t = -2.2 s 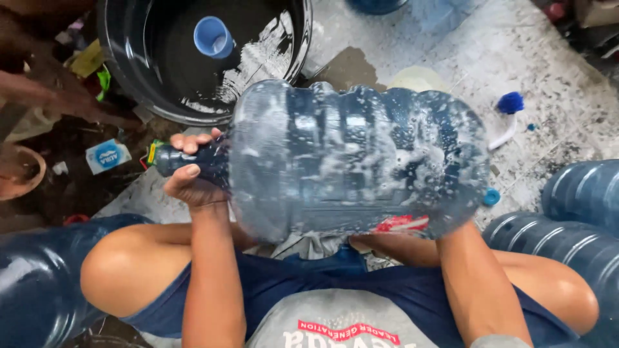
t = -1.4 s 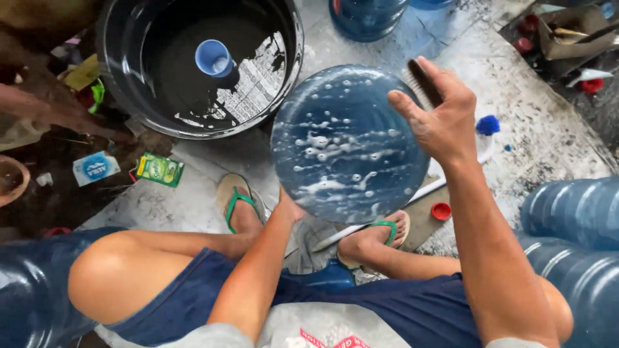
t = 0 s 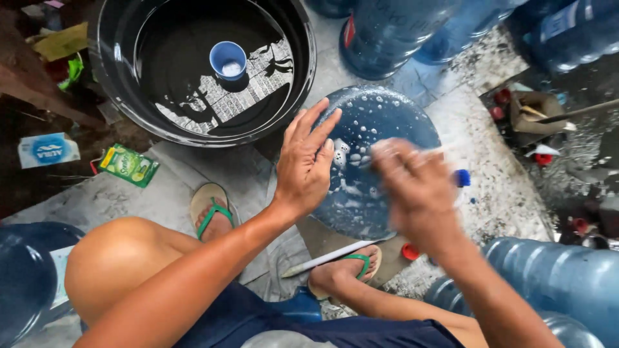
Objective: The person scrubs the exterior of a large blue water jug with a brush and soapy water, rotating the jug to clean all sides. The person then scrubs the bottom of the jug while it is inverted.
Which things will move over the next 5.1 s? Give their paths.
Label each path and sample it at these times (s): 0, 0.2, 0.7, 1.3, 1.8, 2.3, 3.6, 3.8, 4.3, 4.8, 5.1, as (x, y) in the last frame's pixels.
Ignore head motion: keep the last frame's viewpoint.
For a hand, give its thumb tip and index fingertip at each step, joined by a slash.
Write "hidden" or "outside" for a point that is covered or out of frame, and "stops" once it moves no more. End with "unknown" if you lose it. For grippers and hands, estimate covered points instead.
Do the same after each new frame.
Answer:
large soapy blue water jug: (370, 162) (357, 167) (361, 180) (370, 180) (363, 170) (368, 181) (365, 168) (361, 155) (365, 159) (383, 165) (380, 172)
dark hand scrub brush: (385, 159) (402, 127) (372, 165) (410, 145) (354, 202) (403, 107) (435, 153) (369, 228) (438, 178) (387, 230) (426, 214)
left hand: (327, 142)/(340, 112) (320, 144)/(332, 113) (346, 207)/(343, 154) (378, 246)/(355, 159) (366, 245)/(330, 154) (373, 264)/(359, 192) (342, 229)/(359, 202) (345, 219)/(356, 185) (350, 227)/(367, 194) (359, 234)/(375, 202) (354, 236)/(365, 209)
right hand: (386, 172)/(376, 148) (410, 139)/(400, 114) (378, 184)/(365, 154) (416, 130)/(396, 162) (353, 222)/(345, 196) (414, 123)/(396, 87) (443, 167)/(434, 144) (366, 257)/(370, 227) (439, 193)/(448, 165) (394, 252)/(375, 226) (412, 229)/(442, 214)

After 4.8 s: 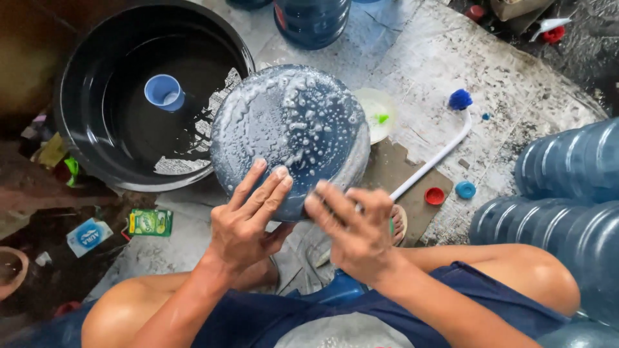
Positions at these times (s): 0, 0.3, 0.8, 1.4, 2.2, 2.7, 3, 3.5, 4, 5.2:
large soapy blue water jug: (290, 142) (292, 149) (298, 153) (293, 157) (302, 153) (300, 151) (306, 148) (302, 153) (316, 172) (307, 163)
dark hand scrub brush: (319, 201) (374, 166) (338, 209) (330, 214) (377, 155) (343, 214) (372, 199) (318, 230) (380, 155) (355, 170)
left hand: (300, 215)/(295, 181) (294, 219)/(290, 190) (295, 234)/(292, 197) (293, 181)/(279, 139) (302, 175)/(294, 136) (298, 171)/(290, 132) (306, 170)/(296, 132) (298, 178)/(297, 139) (308, 202)/(318, 163) (291, 191)/(303, 153)
right hand: (335, 219)/(305, 203) (368, 186)/(388, 159) (349, 231)/(348, 210) (346, 224)/(333, 207) (390, 165)/(378, 140) (345, 233)/(351, 212) (353, 216)/(386, 200) (329, 242)/(307, 226) (386, 162)/(379, 144) (359, 180)/(368, 160)

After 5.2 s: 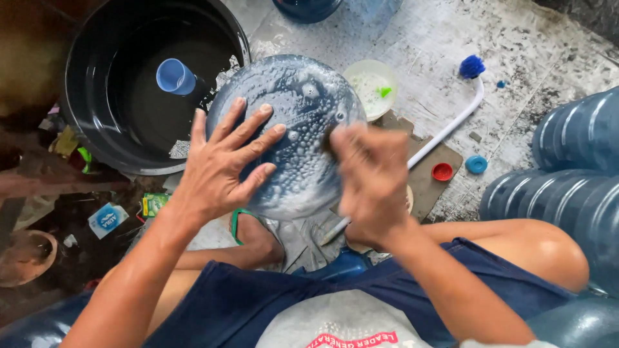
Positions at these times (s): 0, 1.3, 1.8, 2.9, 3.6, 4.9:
large soapy blue water jug: (287, 136) (277, 141) (274, 153) (288, 154) (271, 151) (283, 142)
dark hand scrub brush: (334, 141) (340, 168) (366, 159) (372, 141) (368, 151) (384, 165)
left hand: (273, 166)/(283, 127) (285, 163)/(280, 119) (284, 179)/(289, 138) (303, 189)/(317, 149) (282, 182)/(296, 156) (295, 170)/(308, 145)
right hand: (341, 152)/(344, 128) (332, 218)/(341, 166) (366, 181)/(376, 152) (382, 156)/(381, 130) (381, 169)/(376, 144) (377, 183)/(403, 157)

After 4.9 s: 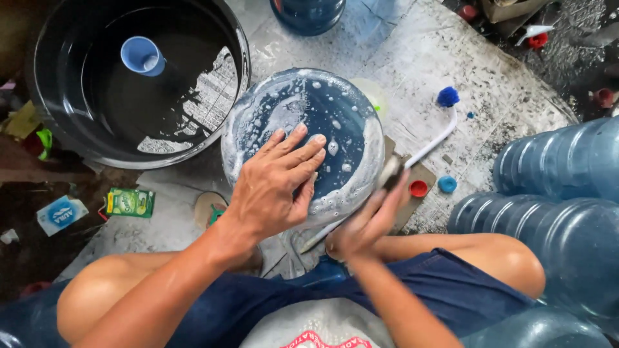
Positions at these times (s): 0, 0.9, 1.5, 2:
large soapy blue water jug: (303, 147) (264, 158) (282, 150) (290, 157)
dark hand scrub brush: (391, 178) (343, 193) (372, 151) (337, 207)
left hand: (312, 175)/(327, 152) (301, 179)/(299, 138) (315, 173)/(330, 142) (313, 177)/(335, 150)
right hand: (384, 194)/(407, 172) (344, 216)/(358, 184) (372, 165)/(386, 139) (333, 226)/(328, 200)

